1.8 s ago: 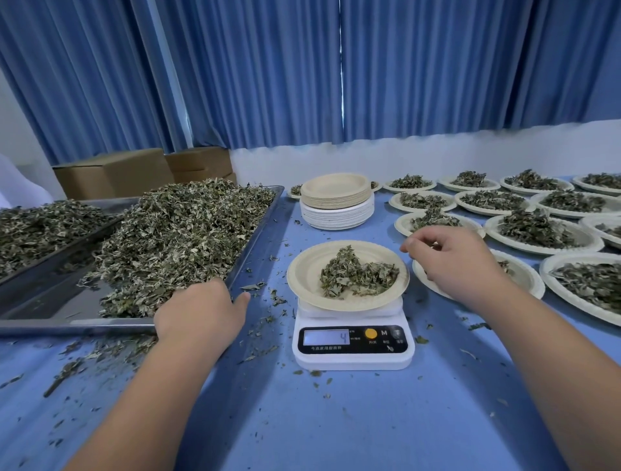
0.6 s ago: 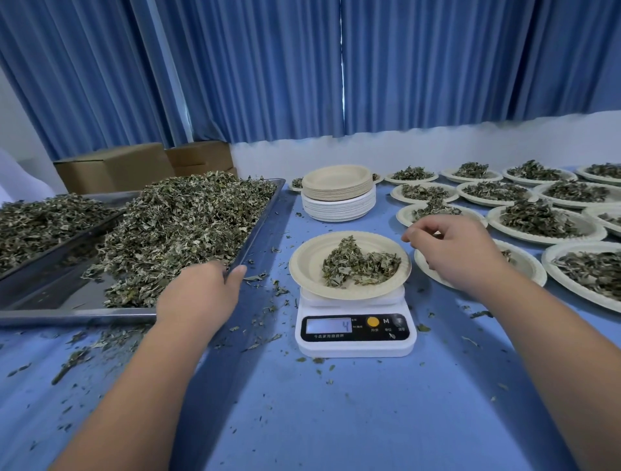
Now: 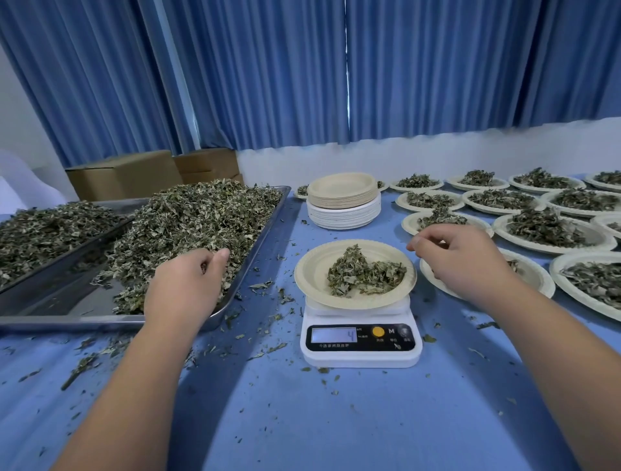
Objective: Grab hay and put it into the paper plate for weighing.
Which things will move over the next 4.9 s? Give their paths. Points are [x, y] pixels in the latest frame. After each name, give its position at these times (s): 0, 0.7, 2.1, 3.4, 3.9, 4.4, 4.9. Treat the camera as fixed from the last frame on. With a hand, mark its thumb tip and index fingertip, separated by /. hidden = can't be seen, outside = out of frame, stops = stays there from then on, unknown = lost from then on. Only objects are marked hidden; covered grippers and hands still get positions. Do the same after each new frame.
beige paper plate: [355, 274] [355, 274] [355, 274] [355, 274] [365, 261] [438, 253] outside
small handful of hay: [207, 266] [280, 213] [339, 269] [339, 269] hidden hidden hidden
left hand: [223, 245]/[218, 275] [275, 157]/[285, 192] [277, 243]/[278, 248] [293, 250]/[286, 281] [311, 269]/[317, 276] [389, 262]/[397, 256] outside
right hand: [415, 240]/[409, 253] [413, 241]/[407, 255] [417, 240]/[410, 252] [422, 251]/[414, 262] [422, 242]/[411, 257] [520, 240]/[509, 239] outside

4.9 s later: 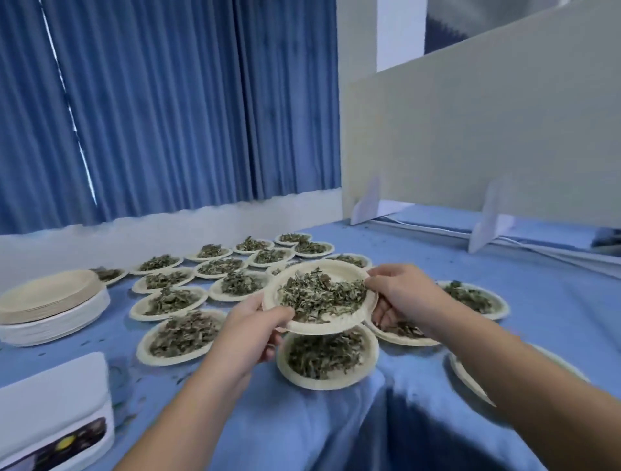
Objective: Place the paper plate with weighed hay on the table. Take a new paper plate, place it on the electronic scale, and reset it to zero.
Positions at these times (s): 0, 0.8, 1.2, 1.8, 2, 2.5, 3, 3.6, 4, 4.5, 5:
beige paper plate: [319, 296] [570, 306] [569, 333] [585, 338] [585, 338] hidden hidden hidden hidden hidden hidden
beige paper plate: [44, 292] [44, 292] [44, 292] [44, 292] [44, 292] [44, 292] [44, 292] [44, 292] [30, 294] [30, 288] [2, 312]
left hand: [290, 313]/[290, 308] [463, 289]/[461, 291] [448, 296]/[452, 298] [403, 292]/[408, 293] [320, 284]/[325, 285] [11, 332]/[27, 328] outside outside outside outside outside
right hand: [366, 284]/[359, 281] outside outside [503, 294]/[496, 291] [387, 276]/[380, 272] [138, 302]/[137, 304] [57, 304]/[53, 303] [41, 300]/[49, 304] [54, 297]/[42, 301] [48, 280]/[42, 285] [49, 300]/[31, 303]

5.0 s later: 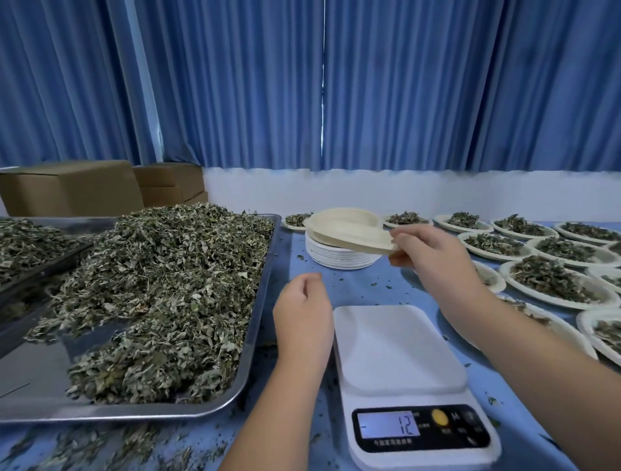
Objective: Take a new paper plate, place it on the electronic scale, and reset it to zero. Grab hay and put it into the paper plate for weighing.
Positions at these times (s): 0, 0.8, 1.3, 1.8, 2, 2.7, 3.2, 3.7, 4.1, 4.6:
beige paper plate: [353, 235] [400, 330] [402, 335] stops
left hand: [311, 277]/[325, 271] [328, 298]/[332, 293] [313, 283]/[321, 301] [310, 284]/[320, 308] [311, 284]/[321, 307] [310, 284]/[320, 304] [310, 284]/[322, 307] [311, 275]/[315, 270] [254, 268]/[258, 238] [240, 305]/[230, 276]
right hand: [399, 237]/[387, 235] [455, 323]/[433, 304] [456, 303]/[448, 289] [465, 304]/[457, 305] [464, 308]/[454, 308] [492, 411]/[528, 436] [469, 423]/[513, 450] [458, 311]/[486, 344] [457, 304]/[477, 339] [454, 306]/[477, 341]

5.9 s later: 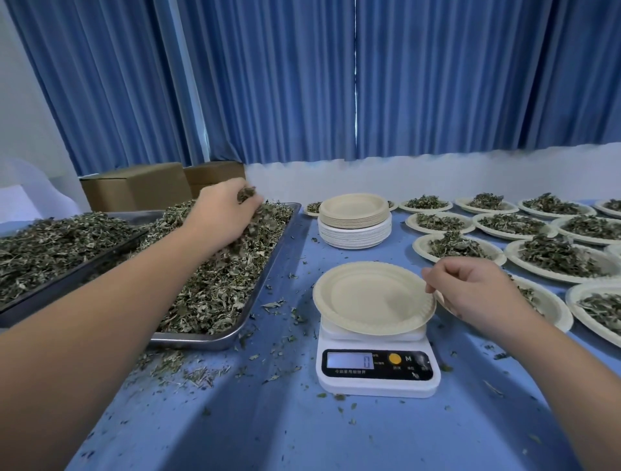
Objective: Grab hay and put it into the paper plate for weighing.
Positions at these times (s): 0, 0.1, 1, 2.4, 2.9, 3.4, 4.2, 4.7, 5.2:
beige paper plate: [374, 297] [374, 297] [374, 297] [374, 297] [374, 297] [374, 297] [388, 277] [508, 241] [549, 263]
handful of hay: [243, 212] [269, 202] [375, 296] [375, 296] [375, 296] [375, 296] [393, 274] [509, 241] [549, 260]
left hand: [262, 191]/[256, 194] [288, 182]/[282, 187] [334, 240]/[329, 244] [228, 310]/[233, 287] [236, 291]/[234, 285] [309, 281]/[314, 268] [325, 266]/[326, 261] [340, 238]/[352, 237] [361, 262]/[375, 262]
right hand: [420, 269]/[430, 296] [424, 269]/[433, 296] [428, 264]/[436, 290] [418, 269]/[409, 279] [427, 266]/[418, 276] [446, 278]/[446, 295] [439, 276]/[430, 269] [557, 256]/[566, 252] [589, 282]/[598, 279]

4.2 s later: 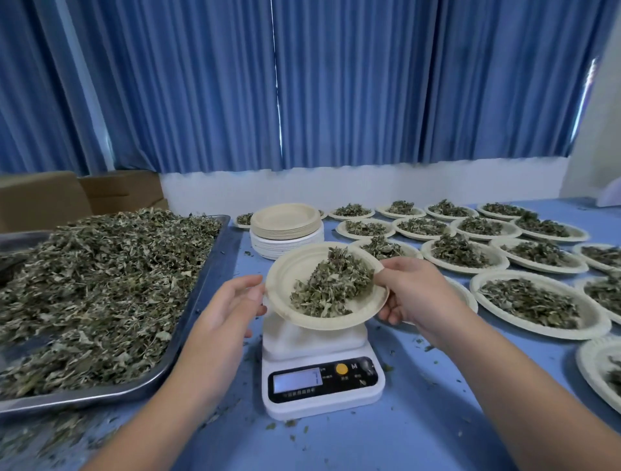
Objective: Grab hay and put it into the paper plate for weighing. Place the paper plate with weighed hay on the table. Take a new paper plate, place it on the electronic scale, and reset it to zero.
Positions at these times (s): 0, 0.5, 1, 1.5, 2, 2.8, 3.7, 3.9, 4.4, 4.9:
beige paper plate: [328, 286] [425, 243] [455, 259] [448, 266] [455, 262] stops
beige paper plate: [285, 217] [285, 217] [285, 217] [285, 217] [285, 217] [274, 218] [279, 207] [281, 214] [303, 256] [315, 314]
handful of hay: [333, 283] [426, 243] [455, 256] [449, 266] [457, 263] stops
left hand: [267, 282]/[266, 276] [278, 251]/[291, 249] [302, 273]/[316, 273] [259, 276]/[272, 272] [249, 289]/[264, 285] [247, 283]/[256, 292] [249, 287]/[257, 295] [250, 288]/[258, 293] [238, 265]/[255, 263] [249, 282]/[251, 290]
right hand: [375, 279]/[366, 274] [463, 253]/[467, 249] [485, 272]/[490, 269] [485, 266]/[483, 266] [357, 273]/[347, 280] [294, 228]/[288, 228] [305, 208]/[296, 208] [307, 204]/[299, 211] [343, 250]/[333, 240] [350, 279]/[340, 279]

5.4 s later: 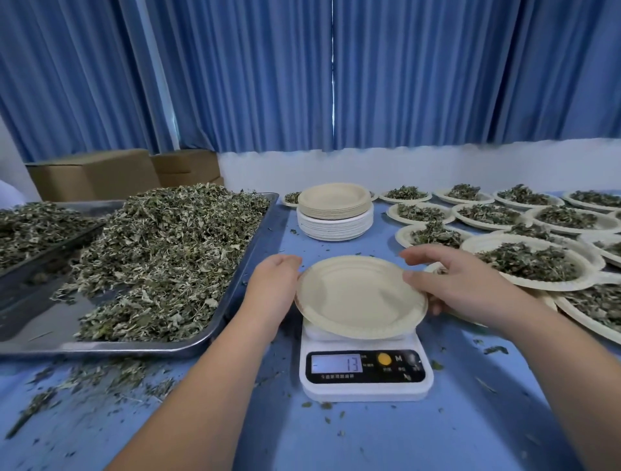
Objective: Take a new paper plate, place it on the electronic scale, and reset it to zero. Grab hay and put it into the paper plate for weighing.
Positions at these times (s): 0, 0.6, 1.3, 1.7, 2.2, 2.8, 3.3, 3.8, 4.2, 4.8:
handful of hay: hidden hidden hidden hidden [214, 296] [187, 257] [239, 177] [359, 252] [366, 297] [366, 297]
left hand: [297, 255]/[303, 257] [246, 270]/[217, 276] [246, 298]/[213, 308] [245, 304]/[213, 299] [237, 288]/[209, 308] [208, 243]/[196, 268] [263, 161]/[253, 185] [400, 213]/[378, 229] [376, 243]/[384, 258] [244, 265]/[233, 267]
right hand: [402, 272]/[396, 255] [415, 256]/[408, 254] [418, 253]/[411, 259] [420, 253]/[413, 261] [420, 253]/[411, 259] [424, 249]/[416, 256] [425, 250]/[418, 257] [422, 251]/[416, 259] [420, 254]/[412, 262] [419, 255]/[411, 265]

